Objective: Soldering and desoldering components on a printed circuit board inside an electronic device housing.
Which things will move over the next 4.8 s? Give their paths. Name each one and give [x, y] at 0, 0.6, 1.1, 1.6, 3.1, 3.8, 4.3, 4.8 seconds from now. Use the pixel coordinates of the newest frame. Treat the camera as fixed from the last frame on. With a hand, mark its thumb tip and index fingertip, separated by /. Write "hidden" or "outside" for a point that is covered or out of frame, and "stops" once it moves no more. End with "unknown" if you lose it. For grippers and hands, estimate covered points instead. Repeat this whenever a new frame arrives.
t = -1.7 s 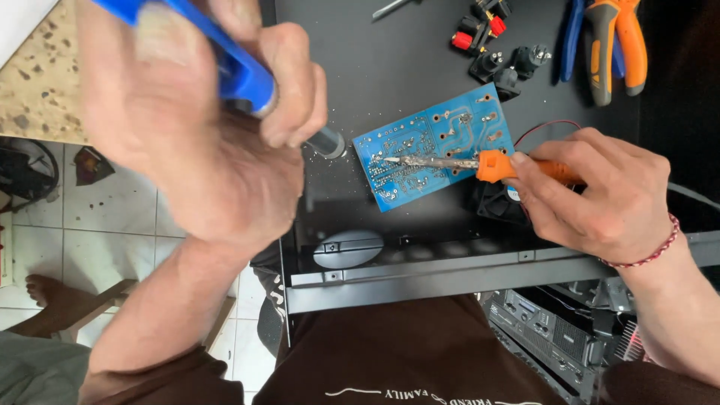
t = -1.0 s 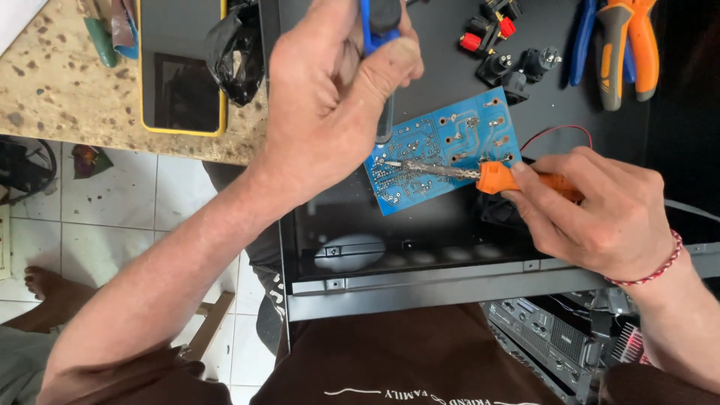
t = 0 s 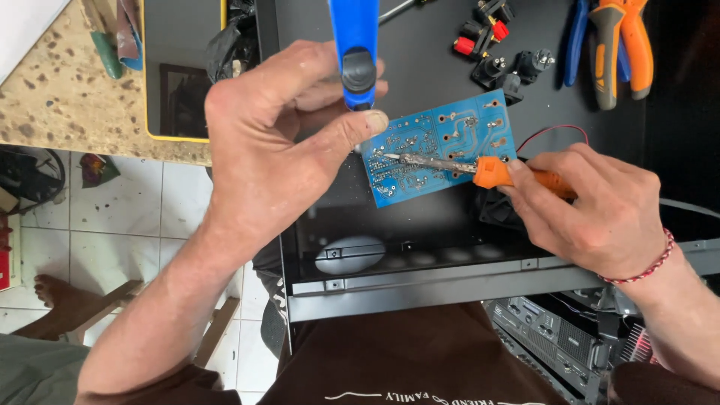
blue and silver desoldering pump: [359, 90] [359, 82] [368, 86] [404, 112] [327, 38] [366, 44] [337, 106] [321, 130]
orange-handled soldering iron: [493, 172] [496, 167] [496, 167] [518, 157] [495, 167] [496, 164] [497, 169] [499, 171]
left hand: [385, 116]/[374, 61] [386, 97]/[367, 79] [396, 108]/[378, 92] [416, 128]/[410, 123] [372, 30]/[340, 41] [391, 53]/outside [365, 128]/[346, 85] [350, 147]/[328, 121]
right hand: [505, 178]/[512, 168] [519, 165]/[514, 161] [522, 163]/[516, 164] [550, 154]/[548, 154] [516, 167]/[512, 160] [511, 169]/[514, 156] [511, 178]/[517, 160] [513, 178]/[520, 159]

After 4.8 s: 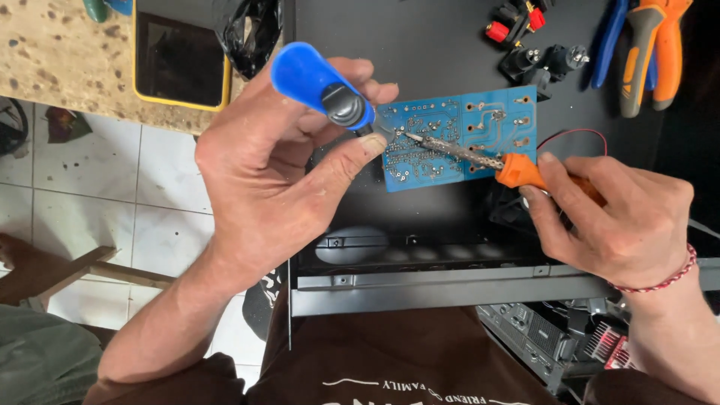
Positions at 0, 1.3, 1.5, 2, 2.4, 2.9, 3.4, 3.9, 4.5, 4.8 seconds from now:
blue and silver desoldering pump: [351, 113] [365, 118] [373, 121] [409, 109] [286, 89] [95, 59] [398, 2] [404, 13] [381, 74] [355, 81]
orange-handled soldering iron: [518, 171] [514, 172] [512, 173] [550, 157] [551, 161] [517, 165] [517, 165] [518, 152] [520, 137] [523, 144]
left hand: [380, 134]/[362, 103] [394, 136]/[382, 110] [399, 138]/[389, 113] [431, 127]/[427, 98] unknown
right hand: [531, 180]/[542, 161] [536, 179]/[535, 166] [535, 179]/[537, 165] [576, 158]/[578, 147] [571, 168]/[580, 158] [535, 173]/[543, 165] [533, 171]/[539, 159] [533, 159]/[533, 144] [537, 142]/[540, 128] [538, 147]/[551, 131]

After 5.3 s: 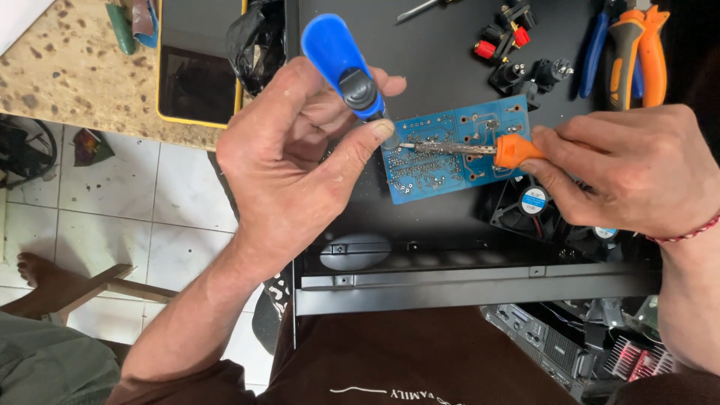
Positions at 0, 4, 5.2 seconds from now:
blue and silver desoldering pump: [363, 99] hidden [503, 182]
blue printed circuit board: [456, 149] [585, 43] [506, 78]
left hand: [386, 121]/[368, 87] [505, 80]/[574, 33] [511, 119]/[542, 97]
right hand: [527, 155]/[538, 140] [621, 187]/[646, 147] [464, 190]/[484, 153]

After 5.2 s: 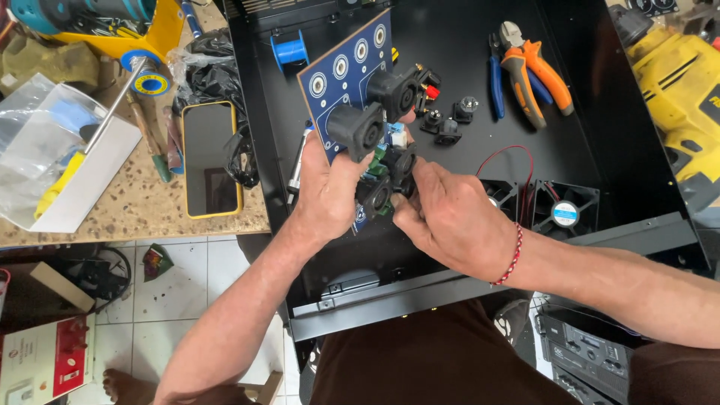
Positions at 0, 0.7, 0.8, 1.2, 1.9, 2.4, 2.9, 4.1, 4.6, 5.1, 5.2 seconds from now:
orange-handled soldering iron: hidden hidden hidden hidden hidden hidden hidden outside outside [662, 145] [639, 147]
blue printed circuit board: [358, 118] [355, 121] [355, 121] [343, 122] [414, 97] [486, 104] [480, 119] [367, 174] [383, 182] [385, 167] [387, 169]
left hand: [368, 140]/[389, 122] [360, 159]/[368, 116] [361, 160]/[376, 120] [360, 145]/[393, 128] [343, 121]/[380, 80] [424, 233]/[421, 167] [414, 225]/[410, 183] [340, 226]/[334, 191] [351, 212]/[360, 190] [367, 211]/[372, 195] [369, 219]/[369, 208]
right hand: [398, 201]/[404, 170] [391, 205]/[408, 183] [391, 205]/[410, 182] [394, 196]/[407, 164] [428, 175]/[416, 215] [466, 211]/[410, 215] [450, 227]/[405, 236] outside unknown

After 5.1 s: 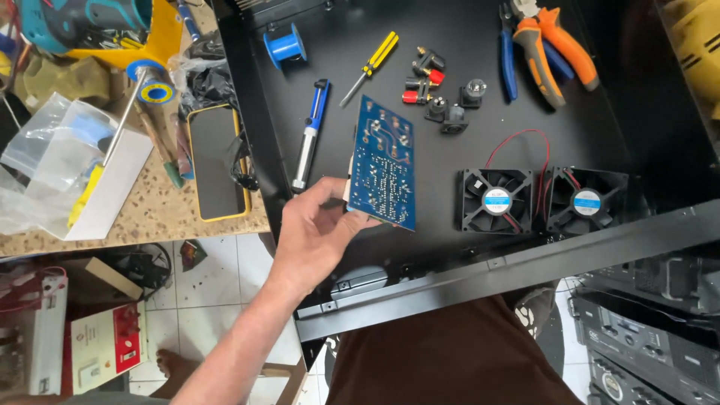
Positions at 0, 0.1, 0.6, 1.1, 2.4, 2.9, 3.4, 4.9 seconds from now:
orange-handled soldering iron: [705, 116] [677, 119] [551, 205] [523, 265] [462, 315] [454, 312] stops
blue printed circuit board: [382, 162] [385, 164] [368, 212] [317, 263] [326, 256] stops
left hand: [366, 209]/[371, 192] [370, 217]/[368, 205] [335, 248]/[331, 215] [332, 341]/[313, 309] [337, 321]/[294, 312] [335, 322]/[300, 312] [327, 324]/[299, 310] [323, 327]/[301, 312]
right hand: [700, 154]/[671, 98] [700, 229]/[645, 145] [572, 222]/[579, 179] [542, 284]/[535, 238] [479, 323]/[470, 285] [471, 316]/[463, 284] [476, 321]/[466, 293] [472, 313]/[468, 297]

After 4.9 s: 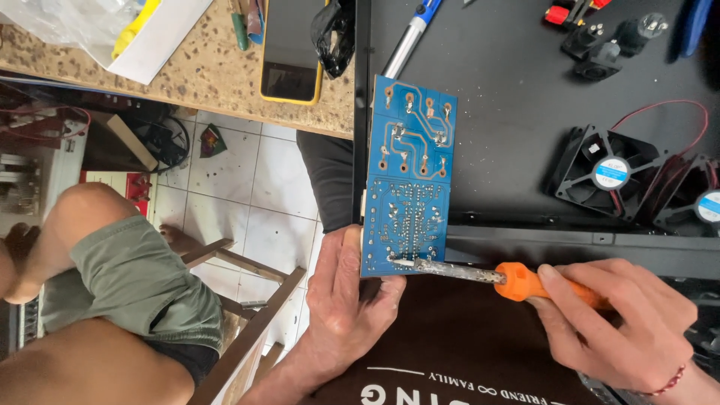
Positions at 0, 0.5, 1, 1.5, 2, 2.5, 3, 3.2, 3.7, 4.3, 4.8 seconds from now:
orange-handled soldering iron: [518, 281] [523, 278] [526, 284] [524, 293] [520, 293] [528, 285] [558, 268] [543, 279] [534, 279] [525, 289] [525, 288]
left hand: [379, 252]/[366, 230] [376, 256]/[368, 231] [378, 259]/[367, 230] [373, 261]/[365, 232] [371, 262]/[365, 232] [375, 262]/[370, 229] [376, 259]/[372, 233] [370, 259]/[365, 233] [371, 259]/[366, 231] [369, 260]/[366, 233] [365, 261]/[367, 236]
right hand: [540, 287]/[543, 269] [549, 282]/[550, 264] [549, 298]/[555, 269] [551, 307]/[548, 274] [541, 308]/[543, 275] [558, 297]/[549, 268] [588, 270]/[574, 246] [564, 289]/[564, 257] [556, 291]/[557, 258] [542, 304]/[551, 273] [538, 304]/[556, 274]

